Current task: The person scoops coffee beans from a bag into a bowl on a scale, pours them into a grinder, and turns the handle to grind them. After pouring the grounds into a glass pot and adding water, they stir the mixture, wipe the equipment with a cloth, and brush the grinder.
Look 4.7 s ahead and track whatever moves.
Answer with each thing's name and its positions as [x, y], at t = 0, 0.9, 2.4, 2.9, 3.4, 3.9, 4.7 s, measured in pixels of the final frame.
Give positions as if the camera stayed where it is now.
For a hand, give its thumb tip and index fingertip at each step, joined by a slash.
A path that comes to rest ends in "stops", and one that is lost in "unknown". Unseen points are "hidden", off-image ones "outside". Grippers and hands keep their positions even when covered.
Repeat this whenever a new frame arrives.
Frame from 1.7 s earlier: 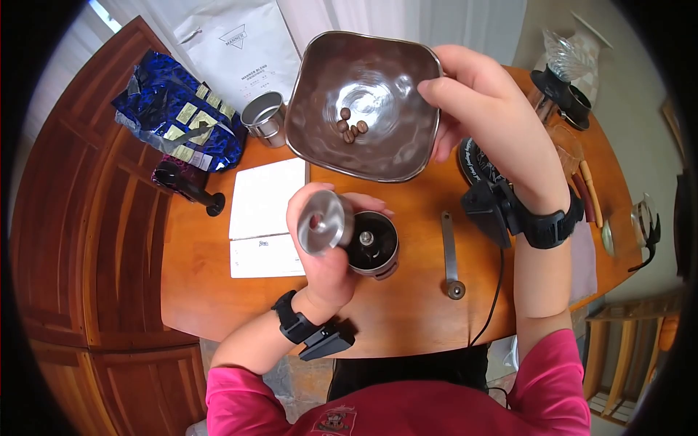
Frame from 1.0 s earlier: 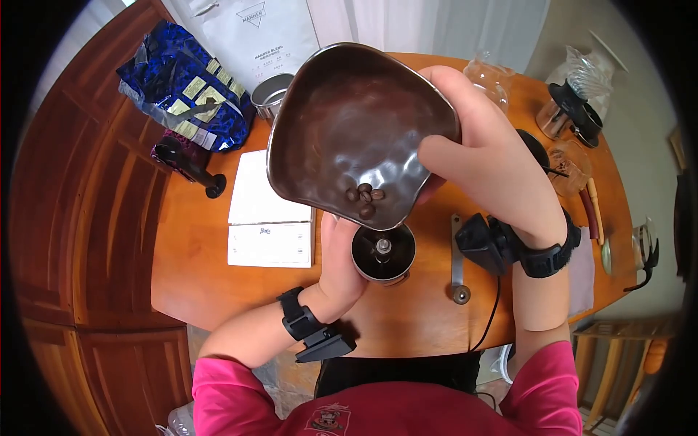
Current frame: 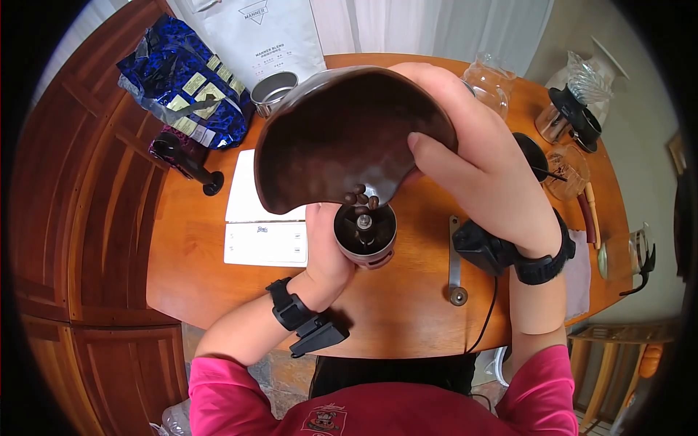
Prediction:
brown ceramic bowl: [351, 140] [346, 141] [249, 172] stops
steel coffee grinder body: [365, 234] [368, 233] [405, 236] [398, 236] [409, 247] [402, 249] [399, 265]
round steel grinder lid: hidden hidden [358, 198] [356, 197] [378, 201] [341, 201] [403, 247]
metal grinder crank handle: [455, 262] [455, 262] [455, 262] [455, 262] [455, 262] [460, 281] [441, 239]
left hand: [336, 196]/[362, 199] [347, 198]/[367, 203] [373, 194]/[373, 189] [370, 191]/[371, 190] [383, 197]/[381, 189] [368, 218]/[342, 159] [421, 287]/[413, 208]
right hand: [422, 141]/[385, 83] [420, 134]/[389, 83] [270, 157]/[272, 149] [329, 135]/[330, 140] [468, 234]/[475, 221] [452, 249]/[456, 226] [455, 289]/[443, 260]

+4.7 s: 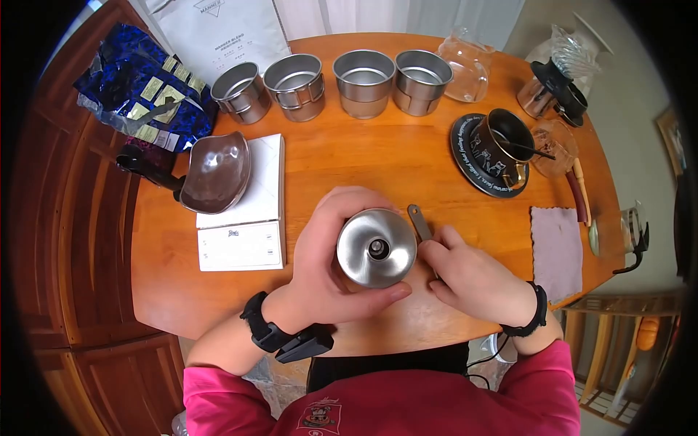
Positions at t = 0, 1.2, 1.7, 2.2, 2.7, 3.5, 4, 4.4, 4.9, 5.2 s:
round steel grinder lid: [376, 249] [378, 252] [377, 254] [385, 254] [400, 250] [404, 251] [403, 251] [402, 251] [403, 252] [403, 257]
metal grinder crank handle: [422, 228] [422, 210] [428, 216] [433, 209] [450, 177] [433, 239] [435, 251] [436, 255] [428, 258] [425, 263]
left hand: [400, 289]/[384, 205] [402, 294]/[387, 225] [388, 297]/[380, 229] [397, 299]/[382, 198] [412, 304]/[396, 206] [412, 303]/[400, 219] unknown
right hand: [440, 281]/[425, 251] [439, 257]/[427, 235] [446, 248]/[445, 226] [451, 234]/[455, 219] [472, 204]/[448, 201] [482, 264]/[433, 240] [487, 285]/[447, 262] [486, 297]/[436, 271] [482, 303]/[432, 272] [479, 311]/[425, 279]

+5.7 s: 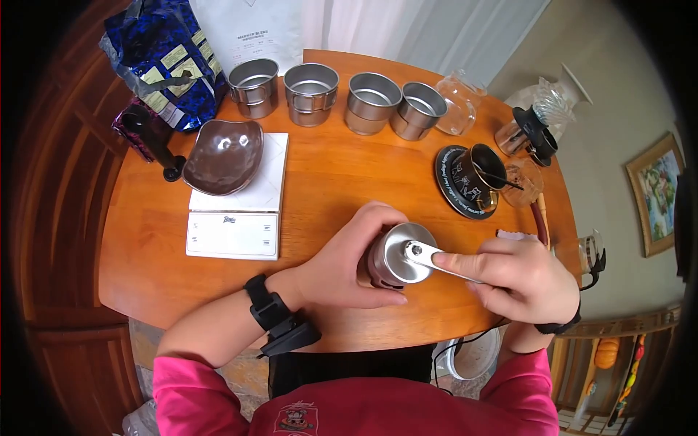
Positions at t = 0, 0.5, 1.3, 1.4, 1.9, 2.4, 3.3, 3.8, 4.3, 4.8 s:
steel coffee grinder body: [381, 268] [373, 275] [379, 271] [376, 269] [374, 261] [377, 263] [374, 266] [377, 267] [385, 268] [387, 255]
round steel grinder lid: [409, 253] [400, 266] [404, 261] [401, 257] [399, 250] [403, 254] [401, 260] [404, 262] [410, 261] [410, 246]
metal grinder crank handle: [432, 258] [438, 265] [417, 272] [416, 270] [423, 293] [374, 308] [394, 198] [425, 223] [453, 256] [403, 302]
left hand: [396, 298]/[408, 225] [400, 303]/[419, 250] [417, 295]/[415, 237] [420, 293]/[413, 231] [405, 290]/[413, 227] [417, 292]/[421, 233] [406, 299]/[417, 251] [404, 300]/[421, 250] [416, 295]/[428, 244] [422, 283]/[422, 223]
right hand: [482, 283]/[445, 255] [473, 277]/[437, 265] [429, 336]/[427, 279] [411, 343]/[422, 280] [446, 368]/[430, 370] [347, 389]/[314, 365] [376, 142]/[391, 142] [443, 238]/[435, 201] [455, 276]/[478, 256] [367, 370]/[361, 351]

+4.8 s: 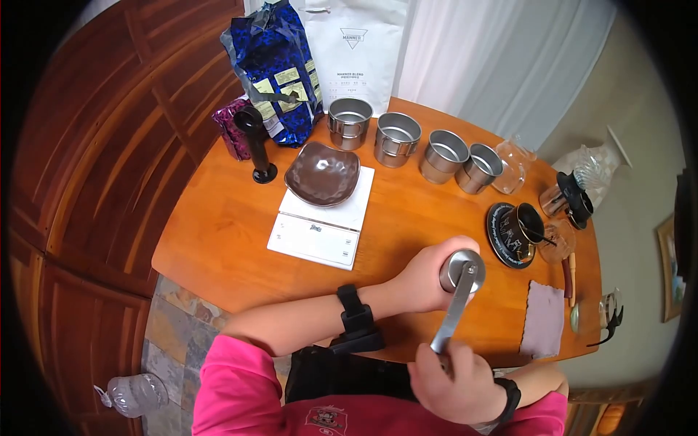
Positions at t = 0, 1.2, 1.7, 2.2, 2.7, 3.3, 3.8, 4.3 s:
steel coffee grinder body: [446, 276] [448, 285] [447, 284] [445, 278] [440, 264] [445, 281] [450, 294] [443, 284]
round steel grinder lid: [465, 271] [467, 283] [465, 282] [464, 275] [458, 260] [464, 278] [468, 292] [462, 282]
metal grinder crank handle: [455, 310] [479, 247] [485, 253] [494, 280] [460, 298] [472, 275] [482, 254] [485, 255]
left hand: [468, 302]/[476, 254] [465, 314]/[477, 277] [462, 313]/[476, 272] [464, 306]/[477, 267] [465, 283]/[469, 244] [467, 304]/[473, 269] [461, 316]/[476, 280] [460, 310]/[474, 270]
right hand: [413, 367]/[418, 342] [471, 193]/[480, 195] [491, 266]/[493, 234] [491, 300]/[512, 290] [435, 367]/[438, 347] [405, 225]/[418, 213] [484, 221]/[485, 210] [490, 269]/[502, 234]

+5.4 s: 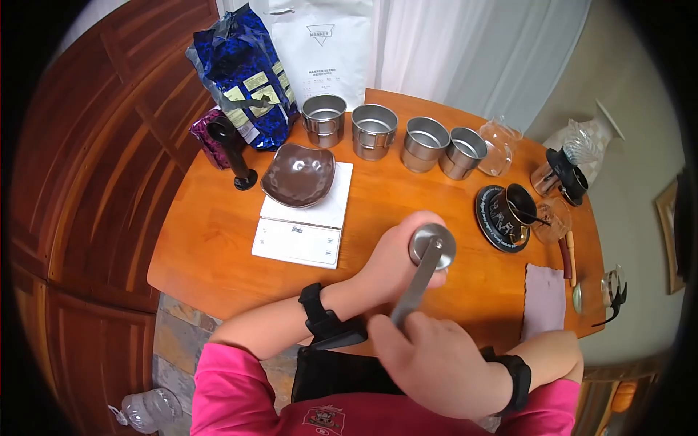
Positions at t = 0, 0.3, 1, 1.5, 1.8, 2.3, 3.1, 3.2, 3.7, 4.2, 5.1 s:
steel coffee grinder body: [414, 252] [420, 263] [432, 289] [434, 291] [432, 295] [429, 280] [422, 267] [420, 257] [427, 265] [426, 267] [418, 252]
round steel grinder lid: [434, 246] [451, 263] [453, 285] [452, 290] [451, 292] [449, 276] [443, 264] [439, 256] [447, 262] [446, 265] [437, 247]
metal grinder crank handle: [418, 284] [430, 272] [456, 244] [462, 251] [468, 256] [481, 280] [418, 284] [428, 262] [456, 223] [467, 238] [442, 282]
left hand: [445, 275]/[441, 234] [462, 296]/[456, 252] [450, 316]/[466, 276] [448, 321]/[467, 282] [444, 325]/[466, 285] [451, 304]/[461, 260] [451, 291]/[454, 250] [455, 285]/[450, 245] [449, 292]/[456, 244] [445, 294]/[459, 251] [450, 276]/[449, 232]
right hand: [396, 344]/[382, 325] [360, 298]/[349, 270] [453, 240]/[457, 216] [472, 267]/[466, 228] [473, 275]/[478, 233] [478, 297]/[506, 288] [362, 330]/[358, 314] [358, 311]/[356, 297] [449, 170]/[460, 176] [478, 252]/[479, 224] [422, 351]/[426, 320]

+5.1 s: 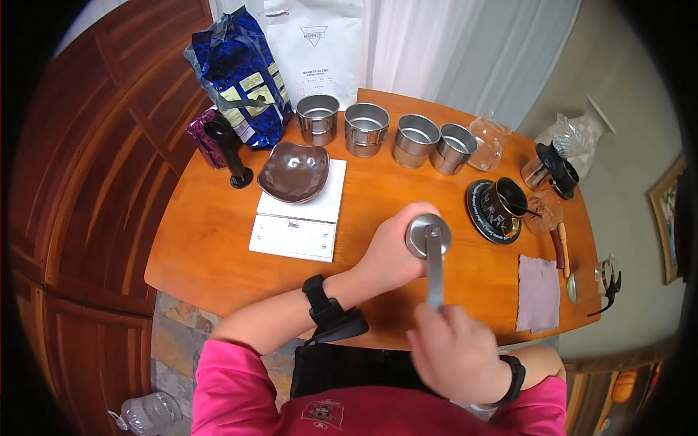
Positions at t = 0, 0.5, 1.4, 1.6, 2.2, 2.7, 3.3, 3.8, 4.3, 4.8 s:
steel coffee grinder body: [411, 242] [414, 244] [419, 248] [412, 242] [416, 251] [413, 250] [419, 261] [418, 256] [414, 250] [417, 258]
round steel grinder lid: [430, 237] [442, 251] [437, 244] [431, 237] [435, 245] [432, 245] [438, 260] [436, 253] [432, 247] [436, 253]
metal grinder crank handle: [435, 269] [446, 252] [462, 225] [461, 229] [444, 284] [412, 281] [441, 250] [459, 228] [463, 245] [451, 278]
left hand: [442, 265]/[440, 222] [443, 277]/[437, 246] [440, 274]/[446, 228] [435, 270]/[439, 226] [442, 276]/[448, 231] [442, 274]/[443, 231] [447, 284]/[449, 240] [442, 280]/[447, 233] [440, 276]/[444, 233] [443, 281]/[448, 239]
right hand: [419, 337]/[421, 306] [354, 289]/[347, 269] [479, 232]/[483, 210] [473, 242]/[487, 228] [437, 350]/[430, 333] [383, 340]/[377, 327] [368, 186]/[383, 178] [477, 205]/[476, 200] [477, 256]/[488, 247] [454, 325]/[452, 302]

